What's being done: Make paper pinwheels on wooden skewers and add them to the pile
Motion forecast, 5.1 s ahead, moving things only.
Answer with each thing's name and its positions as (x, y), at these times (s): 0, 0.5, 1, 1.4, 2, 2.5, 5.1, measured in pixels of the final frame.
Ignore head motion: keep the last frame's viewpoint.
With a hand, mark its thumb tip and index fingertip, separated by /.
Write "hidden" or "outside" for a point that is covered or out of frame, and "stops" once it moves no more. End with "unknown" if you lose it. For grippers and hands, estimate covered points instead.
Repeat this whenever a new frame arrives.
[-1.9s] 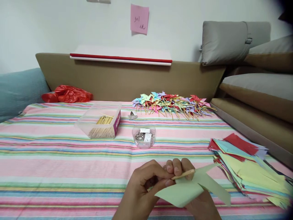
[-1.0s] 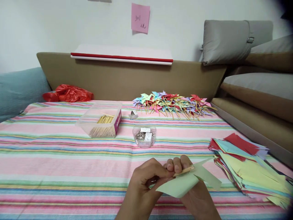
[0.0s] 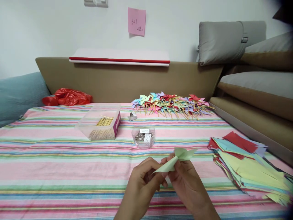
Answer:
light green paper pinwheel on a skewer: (176, 159) (174, 147) (145, 133) (149, 131) (147, 133) (146, 134) hidden
left hand: (168, 171)/(169, 178) (165, 166)/(165, 166) (149, 154)/(149, 153) (151, 153)/(151, 156) (142, 150)/(141, 150) (151, 153)/(150, 157) unknown
right hand: (176, 160)/(172, 157) (174, 150)/(172, 148) (160, 157)/(155, 164) (154, 161)/(152, 171) (155, 164)/(152, 174) (154, 165)/(151, 175) (170, 103)/(173, 102)

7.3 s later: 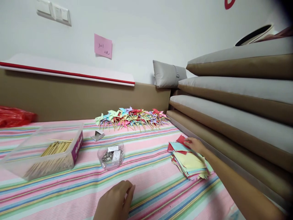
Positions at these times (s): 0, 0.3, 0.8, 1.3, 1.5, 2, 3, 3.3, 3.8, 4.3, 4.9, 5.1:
red pinwheel paper sheet: (182, 141) (182, 140) (187, 137) (167, 134) (138, 145) (106, 173) (113, 168) (114, 166) (114, 168) (114, 166) (114, 167) (114, 170)
left hand: (131, 187)/(132, 197) (130, 187)/(132, 197) (129, 186)/(132, 196) (130, 178)/(133, 183) (107, 172)/(115, 166) (103, 171)/(108, 162) (112, 172)/(118, 163) (113, 173)/(119, 162) (115, 172)/(120, 164) (115, 172)/(120, 165) (115, 172)/(121, 167) (115, 173)/(119, 167)
right hand: (182, 143)/(182, 141) (181, 142)/(182, 140) (184, 136)/(185, 134) (176, 130)/(168, 130) (146, 143)/(140, 141) (117, 182)/(106, 181) (118, 173)/(118, 177) (117, 173)/(119, 178) (118, 173)/(121, 177) (120, 173)/(120, 177) (119, 174)/(123, 173) (124, 167)/(129, 160)

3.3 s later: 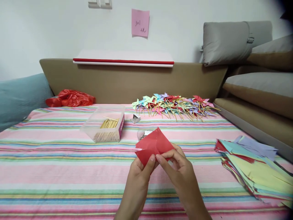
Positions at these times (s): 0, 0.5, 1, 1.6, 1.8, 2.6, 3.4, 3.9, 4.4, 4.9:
red pinwheel paper sheet: (155, 148) (155, 149) (155, 148) (155, 149) (156, 152) (169, 151) (159, 153) (147, 148) (145, 147) (152, 148)
left hand: (156, 154)/(160, 146) (158, 154)/(161, 147) (157, 154)/(161, 148) (157, 154)/(161, 150) (157, 155)/(160, 150) (160, 159)/(158, 149) (157, 154)/(155, 159) (146, 149)/(141, 155) (144, 149)/(139, 155) (151, 153)/(145, 160)
right hand: (159, 155)/(160, 160) (159, 156)/(161, 159) (161, 156)/(161, 159) (160, 156)/(164, 157) (168, 152)/(170, 146) (172, 149)/(166, 147) (161, 152)/(157, 147) (168, 156)/(175, 142) (155, 165)/(151, 167) (159, 157)/(159, 160)

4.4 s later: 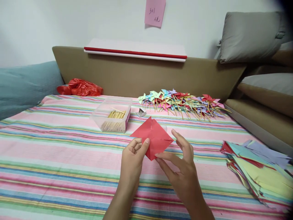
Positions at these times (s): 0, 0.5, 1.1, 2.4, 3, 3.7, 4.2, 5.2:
red pinwheel paper sheet: (152, 138) (159, 140) (161, 141) (167, 157) (172, 149) (165, 148) (153, 143) (160, 146)
left hand: (151, 140)/(145, 146) (158, 144)/(151, 151) (161, 146)/(159, 151) (164, 155)/(158, 163) (162, 147)/(162, 149) (164, 147)/(158, 156) (152, 140)/(151, 146) (160, 145)/(158, 154)
right hand: (160, 156)/(156, 158) (165, 149)/(164, 152) (166, 148)/(166, 151) (170, 155)/(164, 148) (170, 146)/(166, 146) (167, 146)/(163, 145) (174, 149)/(180, 139) (167, 150)/(165, 151)

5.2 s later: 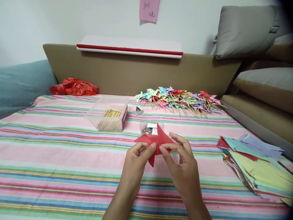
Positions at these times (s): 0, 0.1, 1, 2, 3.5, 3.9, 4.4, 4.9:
red pinwheel paper sheet: (156, 144) (156, 144) (155, 142) (155, 141) (163, 145) (159, 145) (148, 141) (149, 141)
left hand: (156, 143)/(154, 152) (156, 144)/(151, 155) (156, 143)/(149, 156) (155, 141)/(147, 154) (164, 147)/(161, 149) (158, 144)/(156, 152) (146, 139)/(147, 143) (150, 140)/(148, 146)
right hand: (163, 148)/(161, 149) (163, 148)/(162, 149) (162, 149)/(160, 152) (164, 148)/(165, 148) (164, 144)/(160, 142) (163, 145)/(159, 143) (166, 153)/(161, 143) (158, 154)/(155, 155)

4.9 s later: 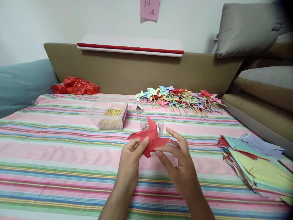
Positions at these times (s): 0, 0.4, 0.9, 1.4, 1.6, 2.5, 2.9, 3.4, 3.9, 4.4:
red pinwheel paper sheet: (149, 139) (155, 140) (158, 140) (156, 140) (157, 140) (156, 140) (156, 140) (116, 127) (104, 129) (103, 131)
left hand: (150, 138)/(148, 144) (157, 141)/(154, 152) (159, 143)/(157, 152) (157, 141)/(156, 150) (158, 142)/(157, 149) (157, 142)/(154, 151) (158, 142)/(155, 151) (118, 128)/(117, 130) (104, 130)/(107, 131) (102, 131)/(107, 133)
right hand: (158, 152)/(155, 153) (163, 146)/(161, 148) (164, 145)/(164, 148) (164, 146)/(163, 148) (165, 145)/(164, 148) (163, 145)/(162, 149) (163, 145)/(161, 149) (176, 141)/(173, 140) (153, 130)/(153, 133) (145, 132)/(147, 130)

